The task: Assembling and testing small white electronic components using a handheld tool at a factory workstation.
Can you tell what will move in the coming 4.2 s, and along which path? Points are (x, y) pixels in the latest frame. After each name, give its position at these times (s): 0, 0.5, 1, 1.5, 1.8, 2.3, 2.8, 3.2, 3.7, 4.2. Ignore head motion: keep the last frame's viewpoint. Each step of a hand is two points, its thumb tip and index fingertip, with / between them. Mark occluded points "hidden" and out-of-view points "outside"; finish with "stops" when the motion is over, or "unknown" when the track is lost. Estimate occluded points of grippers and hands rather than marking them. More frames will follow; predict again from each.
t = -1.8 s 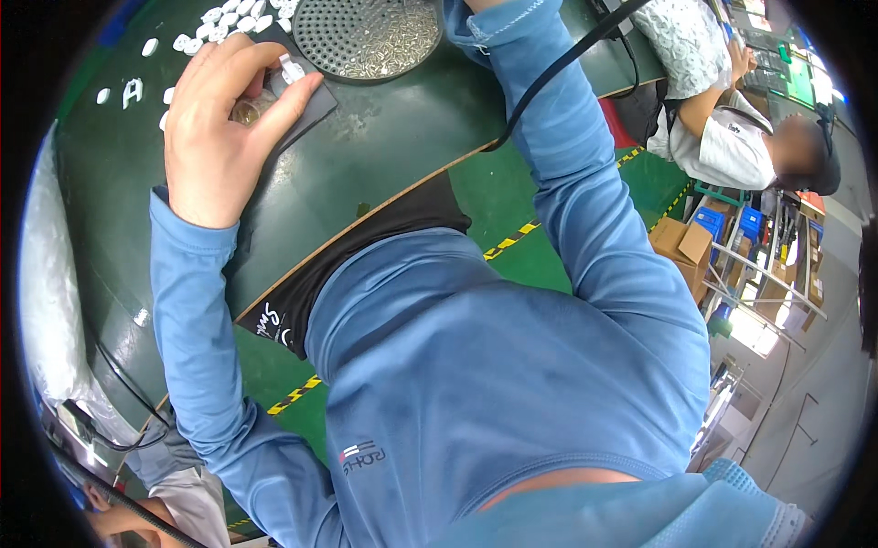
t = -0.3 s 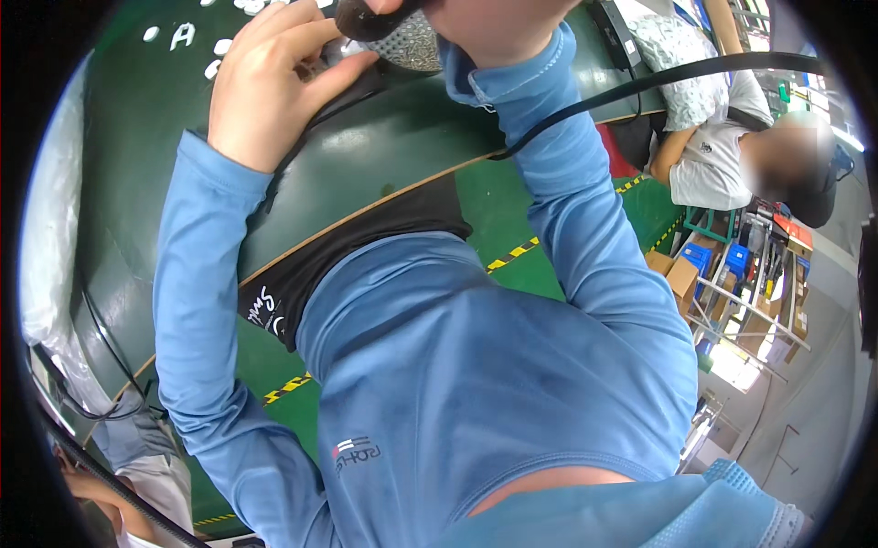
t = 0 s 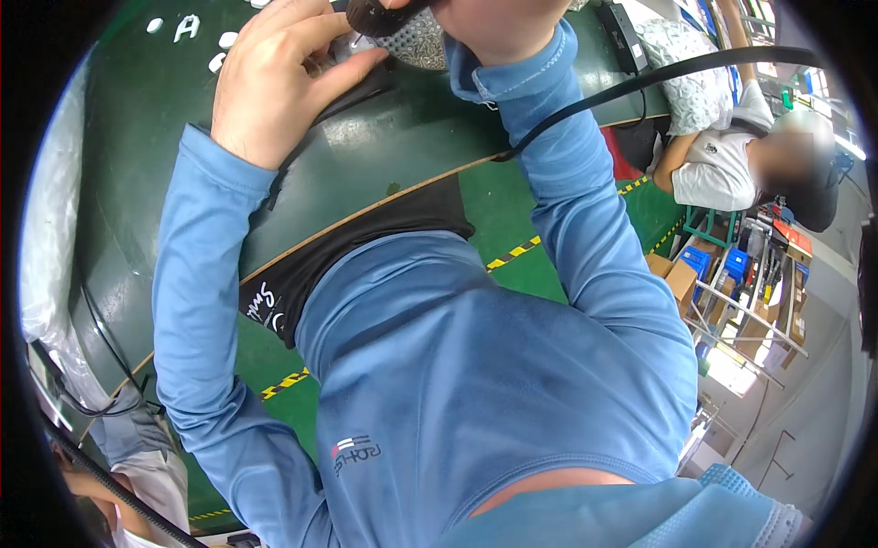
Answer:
black electric screwdriver: (384, 14) outside outside outside outside outside outside outside outside outside
white plastic clip assembly: (359, 42) (357, 37) (354, 32) (351, 26) outside (287, 8) hidden hidden hidden hidden
left hand: (369, 52)/(314, 47) (390, 67)/(374, 42) (395, 66)/(368, 44) (367, 49)/(362, 3) (305, 18)/outside outside/(302, 0) unknown

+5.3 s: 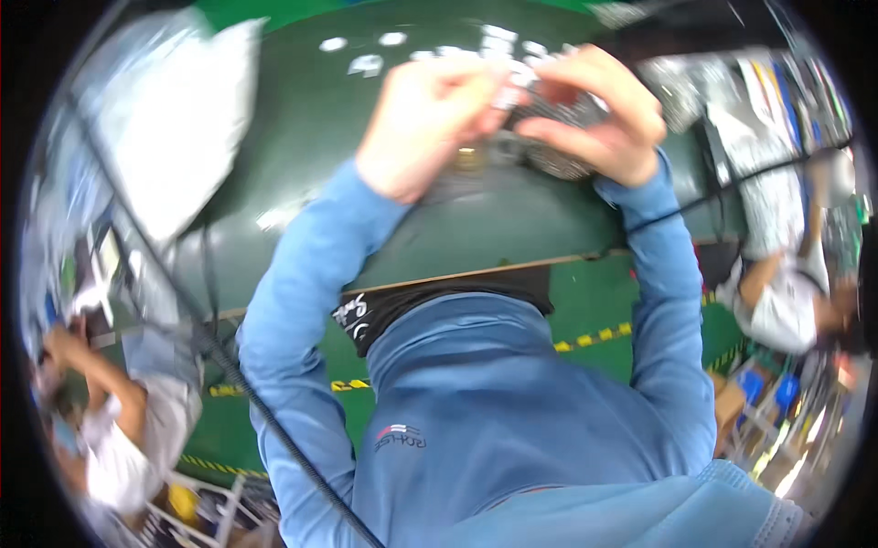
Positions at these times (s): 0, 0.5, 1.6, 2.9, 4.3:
small white plastic cap: (508, 93) (549, 91) (497, 145) stops
white A-shaped plastic bracket: (365, 64) (365, 64) (365, 64) (409, 43) (500, 131)
left hand: (504, 72)/(525, 98) (531, 89)/(533, 96) (278, 12)/(296, 13) (392, 46)/(402, 41) (492, 151)/(509, 112)
right hand: (522, 131)/(533, 65) (521, 117)/(531, 83) (497, 140)/(496, 123) (510, 150)/(506, 119) (654, 120)/(758, 152)

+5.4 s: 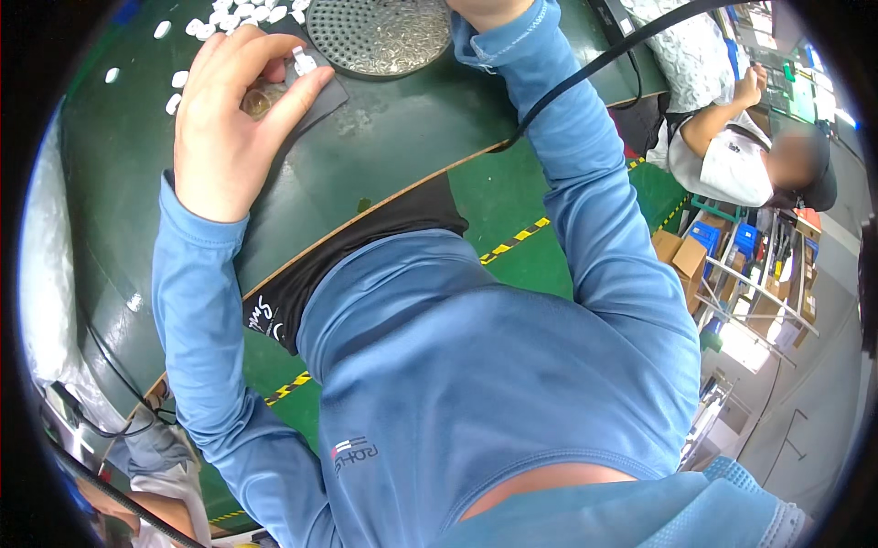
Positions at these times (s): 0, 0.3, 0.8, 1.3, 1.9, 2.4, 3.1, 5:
black electric screwdriver: hidden hidden (340, 22) (339, 36) (386, 7) hidden hidden hidden
small white plastic cap: (305, 66) (303, 66) (305, 64) (306, 63) (301, 66) (304, 63) (296, 68) (302, 43)
white A-shaped plastic bracket: (298, 53) (297, 53) (300, 53) (299, 52) (298, 52) (298, 50) (292, 56) (290, 34)
left hand: (312, 77)/(297, 50) (313, 77)/(296, 51) (317, 74)/(297, 49) (320, 73)/(289, 54) (314, 72)/(288, 52) (313, 73)/(296, 48) (313, 74)/(294, 50) (302, 68)/(292, 31)

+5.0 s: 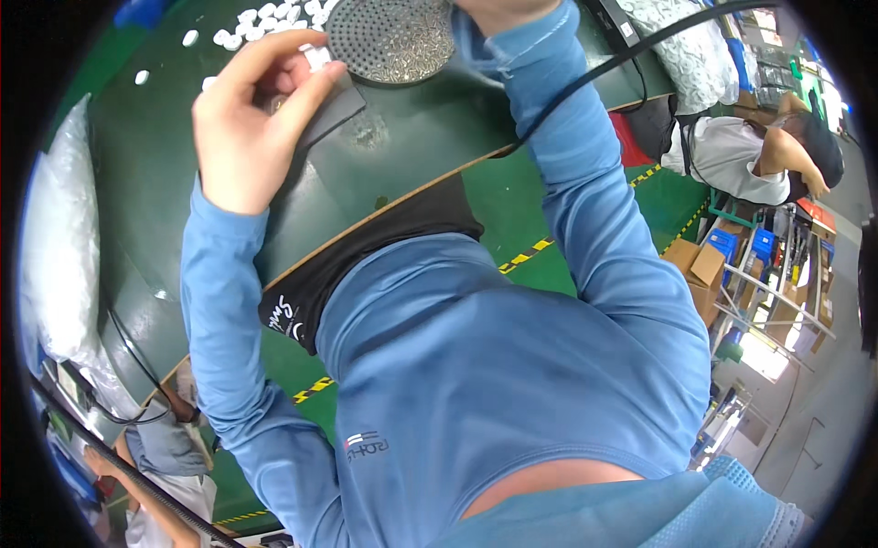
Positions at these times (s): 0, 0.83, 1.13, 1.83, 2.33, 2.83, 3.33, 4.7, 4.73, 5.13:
small white plastic cap: (317, 58) (245, 35) hidden hidden hidden hidden hidden hidden hidden hidden
clear plastic bag of white parts: (63, 240) (63, 240) (63, 240) (63, 240) (63, 240) (63, 240) (61, 230) (48, 227) stops
left hand: (318, 80)/(307, 47) (236, 19)/(250, 28) unknown

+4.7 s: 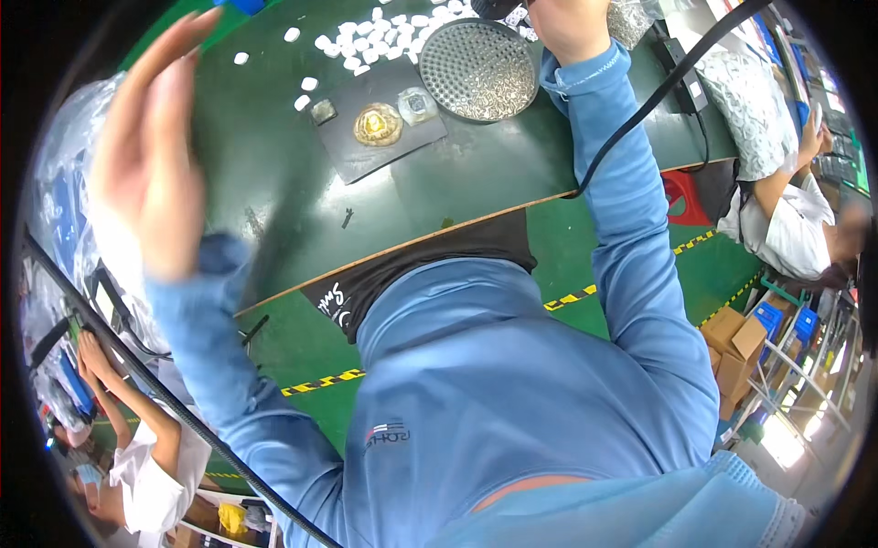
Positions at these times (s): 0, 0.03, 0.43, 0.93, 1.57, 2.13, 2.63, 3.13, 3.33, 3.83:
black electric screwdriver: (497, 7) (481, 2) (487, 10) (473, 20) (488, 16) outside outside outside stops
clear plastic bag of white parts: (82, 178) (82, 178) (82, 178) (82, 178) (82, 178) (82, 178) (156, 179) (156, 146) (134, 175) (161, 127)
small white plastic cap: (291, 34) (291, 34) (283, 39) (278, 57) hidden hidden hidden hidden hidden hidden
small white plastic cap: (302, 103) (302, 103) (302, 103) (302, 103) (348, 75) hidden hidden hidden hidden hidden
left hand: (136, 93)/(148, 53) (179, 60)/(191, 25) (282, 65)/(280, 27) (277, 112)/(247, 47) (369, 36)/outside (71, 241)/(56, 226) (108, 160)/(107, 135) (153, 102)/(159, 77) (169, 83)/(171, 47) (154, 85)/(153, 87)
right hand: outside outside outside outside outside outside outside outside outside (229, 442)/(211, 419)

